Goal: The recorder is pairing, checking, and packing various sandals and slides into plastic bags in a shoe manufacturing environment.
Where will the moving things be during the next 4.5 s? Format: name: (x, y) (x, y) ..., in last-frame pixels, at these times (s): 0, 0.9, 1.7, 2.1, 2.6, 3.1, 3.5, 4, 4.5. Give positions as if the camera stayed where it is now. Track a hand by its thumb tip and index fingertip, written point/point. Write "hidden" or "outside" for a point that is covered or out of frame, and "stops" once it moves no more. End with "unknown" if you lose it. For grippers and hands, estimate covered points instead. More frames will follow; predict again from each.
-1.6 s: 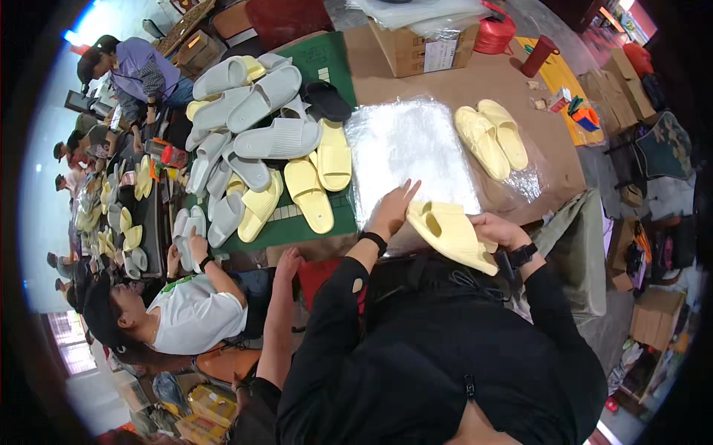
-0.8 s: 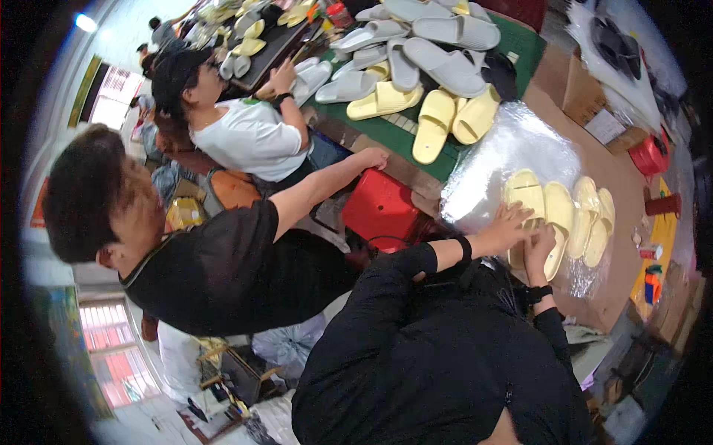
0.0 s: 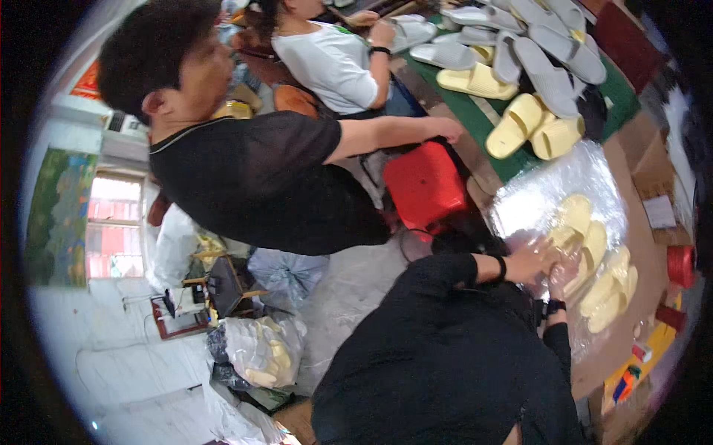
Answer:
pair of yellow slides: (577, 239) (585, 216) (599, 238) (634, 258) (625, 272) (630, 270) stops
clear plastic bag: (566, 228) (575, 226) (592, 244) (626, 269) (615, 285) stops
pair of gray slides: (557, 65) (557, 65) (557, 65) (557, 65) (557, 65) (557, 65) (561, 76) (566, 83) (616, 116)
left hand: (537, 281)/(562, 257) (525, 230)/(548, 216) (559, 283)/(580, 276) (538, 269)/(547, 257) (523, 253)/(524, 244) (563, 148)/(563, 130) (568, 104)/(561, 72) (582, 94)/(572, 75) (616, 120)/(619, 112)
right hand: (561, 255)/(569, 247) (557, 276)/(576, 270) (579, 271)/(571, 265) (619, 290)/(626, 287) (609, 288)/(608, 280) (548, 245)/(541, 243) (534, 263)/(531, 261) (525, 278)/(524, 276) (570, 228)/(597, 232)

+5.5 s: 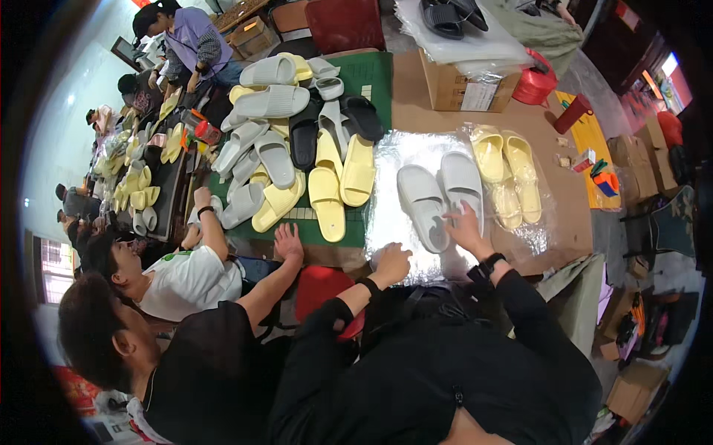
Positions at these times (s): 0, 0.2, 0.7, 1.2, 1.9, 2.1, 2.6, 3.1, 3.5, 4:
pair of gray slides: (443, 200) (439, 200) (479, 215) (452, 278) (463, 249) (466, 246) (468, 240) (445, 218) (435, 198) (434, 186)
clear plastic bag: (423, 206) (423, 206) (419, 203) (427, 196) (422, 195) (420, 196) (422, 196) (426, 198) (424, 187) (425, 195)
left hand: (408, 262)/(413, 255) (408, 268)/(421, 260) (416, 267)/(428, 251) (419, 244)/(427, 216) (417, 228)/(419, 210) (420, 226)/(420, 209) (428, 233)/(431, 213) (424, 243)/(436, 218) (412, 242)/(407, 217) (400, 251)/(394, 222)
right hand: (448, 220)/(449, 208) (428, 211)/(431, 198) (487, 230)/(486, 218) (473, 298)/(461, 283) (469, 267)/(466, 258) (472, 268)/(468, 251) (458, 265)/(463, 250) (436, 250)/(445, 236) (435, 217)/(445, 208) (417, 201)/(429, 189)

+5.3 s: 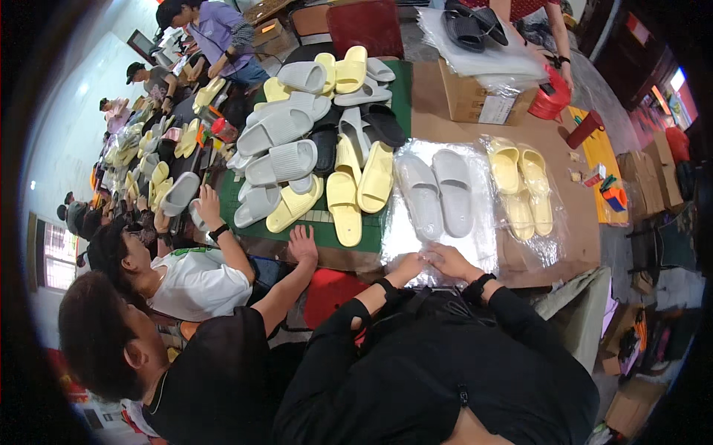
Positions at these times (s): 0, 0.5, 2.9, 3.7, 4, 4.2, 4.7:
pair of gray slides: (437, 195) (447, 191) (486, 147) stops
clear plastic bag: (439, 209) (447, 203) (490, 154) stops
pair of gray slides: (276, 148) (276, 148) (276, 148) (297, 150) (294, 136) (316, 124) (452, 204)
left hand: (427, 261)/(429, 262) (458, 235)/(468, 239) (317, 214)/(309, 207) (314, 150)/(298, 145) (309, 141)/(294, 137) (339, 132)/(333, 125) (457, 210)/(450, 208)
right hand: (433, 264)/(428, 251) (475, 241)/(459, 249) (448, 255)/(446, 251) (467, 271)/(466, 268) (461, 251)/(459, 247) (445, 229)/(450, 203) (485, 225)/(496, 202)

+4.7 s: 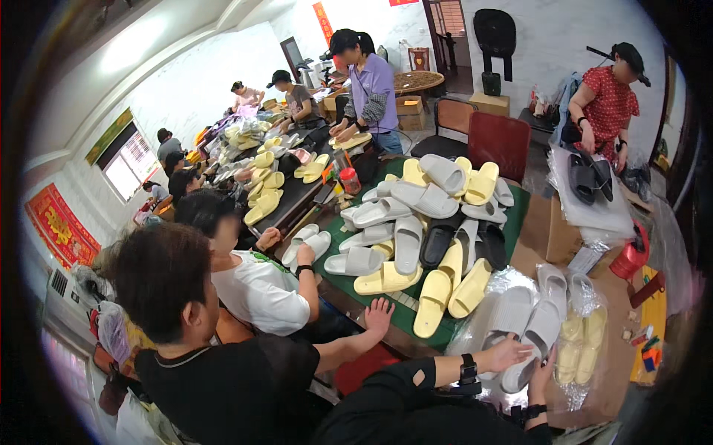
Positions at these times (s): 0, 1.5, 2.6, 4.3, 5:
pair of gray slides: (521, 334) (521, 344) (513, 394) (525, 391) (520, 401)
clear plastic bag: (496, 323) (496, 323) (503, 324) (521, 329) (527, 331)
left hand: (523, 340)/(516, 337) (464, 380)/(477, 367) (480, 368)/(494, 361) (507, 354)/(514, 344) (509, 354)/(515, 349)
right hand: (538, 360)/(555, 343) (508, 350)/(516, 344) (530, 392)/(526, 386) (539, 395)/(538, 388) (533, 400)/(530, 393)

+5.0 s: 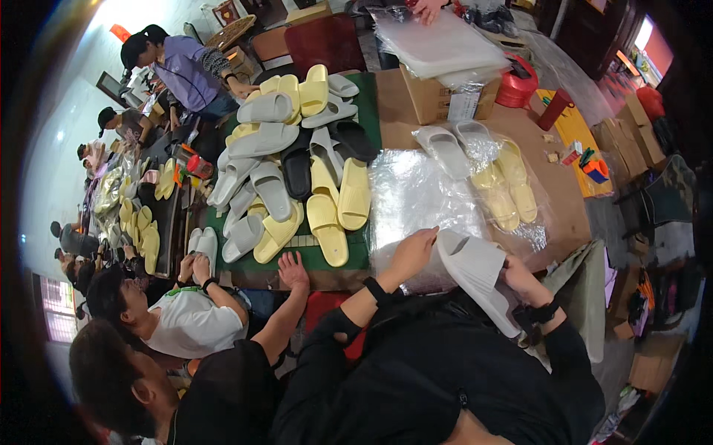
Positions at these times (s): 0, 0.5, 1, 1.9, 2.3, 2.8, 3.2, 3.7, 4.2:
pair of gray slides: (477, 276) (479, 235) (469, 236) (437, 190) (425, 193) (420, 200) (408, 195) (411, 207) (410, 193)
clear plastic bag: (423, 214) (410, 212) (402, 189) (406, 187) (404, 192) (412, 212) (406, 206) (414, 215) (415, 198)
left hand: (433, 237)/(437, 228) (431, 237)/(432, 214) (418, 240)/(422, 216) (445, 257)/(458, 239) (408, 245)/(383, 214) (404, 265)/(400, 235) (393, 256)/(396, 251) (399, 259)/(399, 262) (417, 224)/(419, 224)
right hand: (491, 269)/(482, 262) (482, 264)/(477, 247) (466, 252)/(467, 233) (439, 221)/(452, 200) (429, 207)/(444, 186) (405, 204)/(422, 195) (412, 226)/(416, 200) (425, 258)/(430, 230) (446, 235)/(446, 229)

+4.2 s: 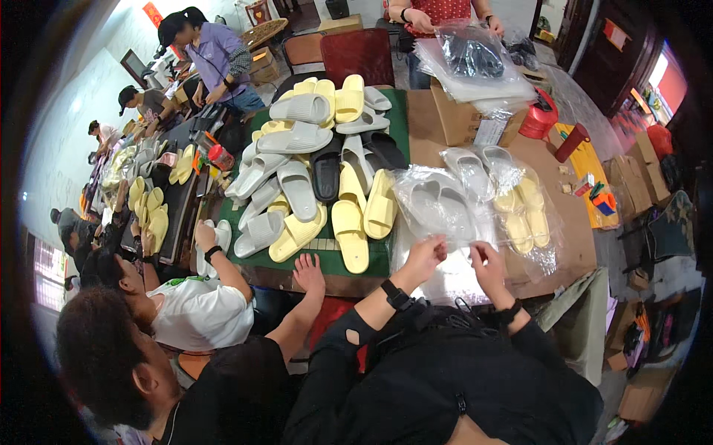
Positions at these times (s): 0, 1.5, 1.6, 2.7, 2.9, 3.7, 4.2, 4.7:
pair of gray slides: (439, 209) (491, 164) stops
clear plastic bag: (442, 215) (495, 173) stops
yellow slide: (350, 236) (348, 233) (349, 232) (334, 216) (365, 203) (447, 247) (441, 251) (461, 267)
yellow slide: (380, 204) (380, 204) (380, 204) (397, 181) (426, 165) (476, 248) (470, 259) (474, 231)
clear plastic bag: (451, 273) (451, 273) (451, 273) (451, 273) (451, 273) (451, 273) (451, 273) (444, 226)
left hand: (445, 238)/(447, 239) (358, 239)/(360, 236) (354, 237)/(355, 235) (354, 215)/(351, 217) (389, 211)/(385, 204) (436, 257)/(435, 248) (416, 295)/(419, 286) (411, 245)/(387, 229)
right hand: (472, 251)/(472, 246) (488, 220)/(486, 214) (482, 226)/(482, 218) (414, 220)/(405, 213) (445, 211)/(438, 203) (466, 263)/(475, 260) (447, 265)/(450, 255) (494, 238)/(478, 243)

